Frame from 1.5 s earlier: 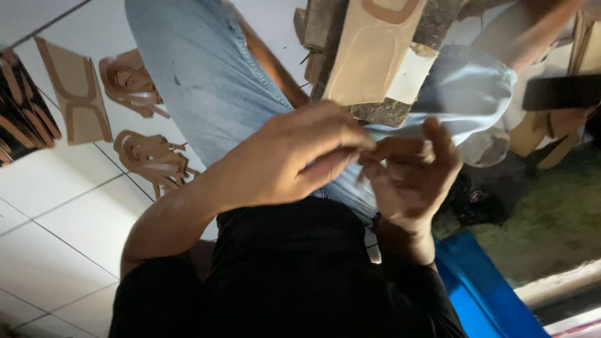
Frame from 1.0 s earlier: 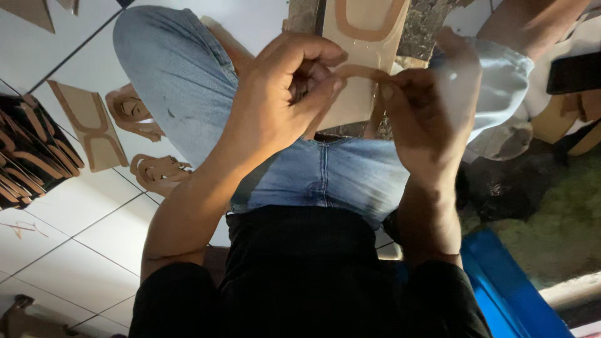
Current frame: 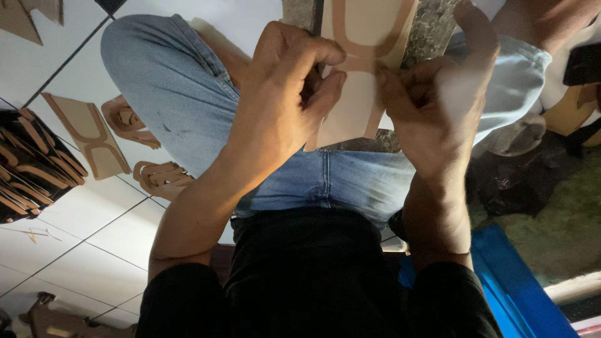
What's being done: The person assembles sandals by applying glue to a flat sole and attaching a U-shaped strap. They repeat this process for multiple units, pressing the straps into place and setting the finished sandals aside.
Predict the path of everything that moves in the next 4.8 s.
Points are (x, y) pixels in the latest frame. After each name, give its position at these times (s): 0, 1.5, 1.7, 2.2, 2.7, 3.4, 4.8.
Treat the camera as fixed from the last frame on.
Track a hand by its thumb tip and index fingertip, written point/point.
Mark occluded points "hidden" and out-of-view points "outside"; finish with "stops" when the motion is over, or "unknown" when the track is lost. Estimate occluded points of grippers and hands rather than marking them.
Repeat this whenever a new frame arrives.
tan flat sole panel with brown trim: (362, 58) (355, 36) (359, 36) (361, 45) (354, 46) (356, 48) (361, 49)
brown U-shaped strap: (360, 64) hidden hidden (361, 48) (334, 63) (335, 59) (362, 53)
left hand: (343, 76)/(335, 61) (368, 95)/(370, 65) (372, 85)/(373, 63) (304, 117)/(298, 101) (311, 131)/(307, 123) (308, 130)/(310, 123) (328, 110)/(334, 80)
right hand: (387, 77)/(462, 22) (376, 111)/(440, 66) (372, 115)/(437, 72) (387, 93)/(431, 58) (352, 70)/(365, 33) (351, 67)/(363, 29) (383, 106)/(413, 69)

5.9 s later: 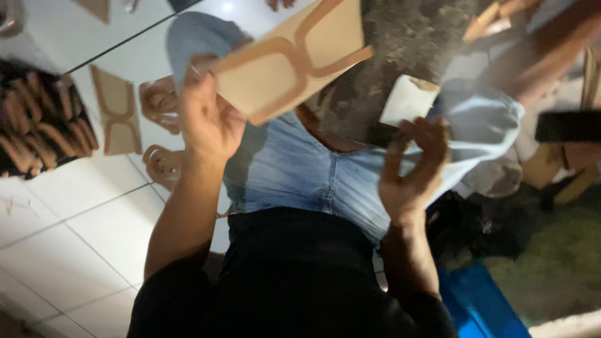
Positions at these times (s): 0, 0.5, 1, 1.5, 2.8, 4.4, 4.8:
tan flat sole panel with brown trim: (293, 58) (194, 87) (117, 126) (80, 144) (115, 137) hidden (102, 139)
brown U-shaped strap: (293, 54) (212, 77) hidden hidden (131, 132) hidden hidden
left hand: (211, 78)/(223, 69) (151, 78)/(166, 61) (24, 183)/(32, 171) (108, 136)/(76, 138) (126, 135)/(81, 144) unknown
right hand: (396, 146)/(427, 125) (391, 153)/(418, 131) (388, 137)/(409, 114) (379, 136)/(401, 112) (376, 133)/(398, 109) (370, 138)/(386, 116) (373, 139)/(387, 115)

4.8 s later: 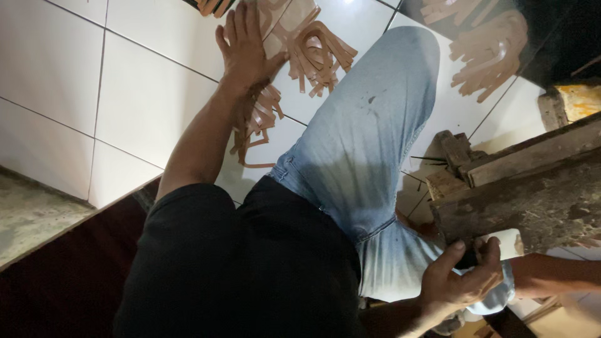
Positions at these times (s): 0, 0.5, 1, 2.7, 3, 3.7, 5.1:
tan flat sole panel with brown trim: (266, 19) (252, 3) stops
tan flat sole panel: hidden hidden hidden outside outside (505, 190) (553, 222)
left hand: (286, 55)/outside (279, 59)/(266, 34) (438, 299)/(518, 302) outside outside (511, 187)/(508, 193) (547, 223)/(516, 229)
right hand: (464, 246)/(492, 243) (486, 260)/(517, 261) (496, 289)/(544, 302) (554, 302)/(592, 314) (589, 299)/outside outside (572, 287)/(563, 250)

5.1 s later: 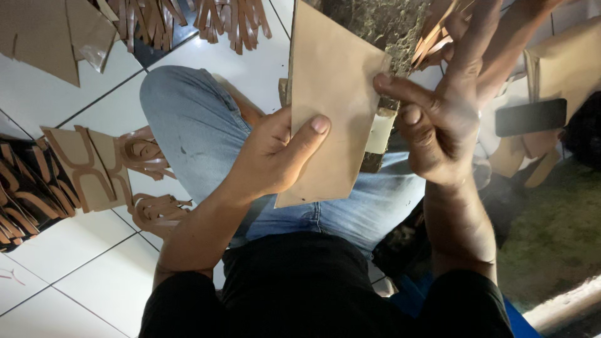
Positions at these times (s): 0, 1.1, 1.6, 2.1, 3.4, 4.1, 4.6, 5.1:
tan flat sole panel: (331, 108) (329, 108) (318, 103) (313, 106) (320, 162) (290, 108) (296, 108) (308, 112)
left hand: (319, 123)/(330, 136) (319, 117)/(333, 135) (294, 97)/(320, 88) (283, 84)/(311, 75) (291, 195)/(299, 167) (295, 154)/(290, 110) (298, 154)/(297, 108) (304, 159)/(309, 115)
right hand: (410, 116)/(387, 90) (358, 157)/(349, 141) (371, 155)/(361, 134) (367, 172)/(356, 150) (377, 140)/(405, 67) (426, 28)/(411, 4) unknown

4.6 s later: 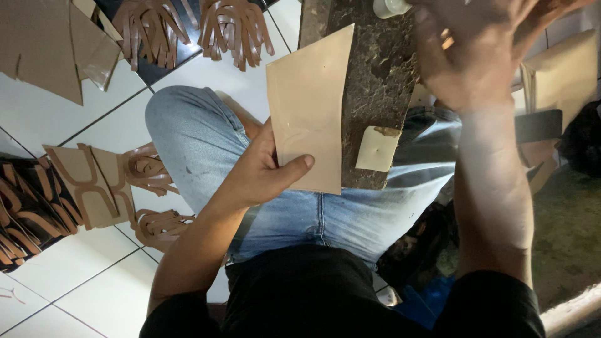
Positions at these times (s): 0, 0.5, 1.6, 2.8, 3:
tan flat sole panel: (307, 113) (320, 117) (336, 110) (320, 109) (320, 110)
left hand: (308, 159)/(308, 113) (314, 164)/(320, 120) (325, 162)/(332, 114) (318, 147)/(312, 91) (318, 142)/(309, 85)

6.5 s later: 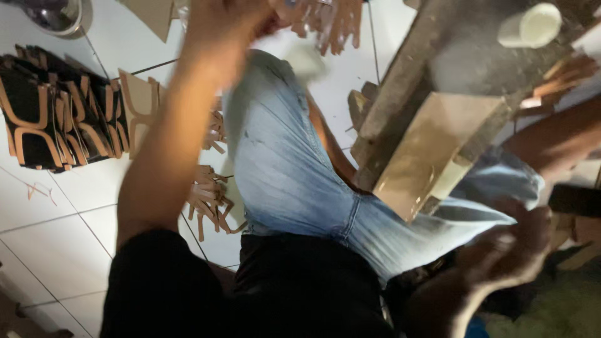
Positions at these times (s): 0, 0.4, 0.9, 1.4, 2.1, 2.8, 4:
tan flat sole panel: (434, 150) (434, 150) (434, 150) (434, 150) (434, 150) (434, 150) (434, 163)
brown U-shaped strap: hidden (424, 205) (443, 167) (441, 169) (433, 166) (433, 169) (447, 159)
right hand: (507, 225)/(537, 204) (436, 201)/(552, 205) (479, 166)/(483, 174) (461, 158)/(559, 152) (446, 161)/(547, 143) (434, 168)/(535, 140) (501, 143)/(573, 131)

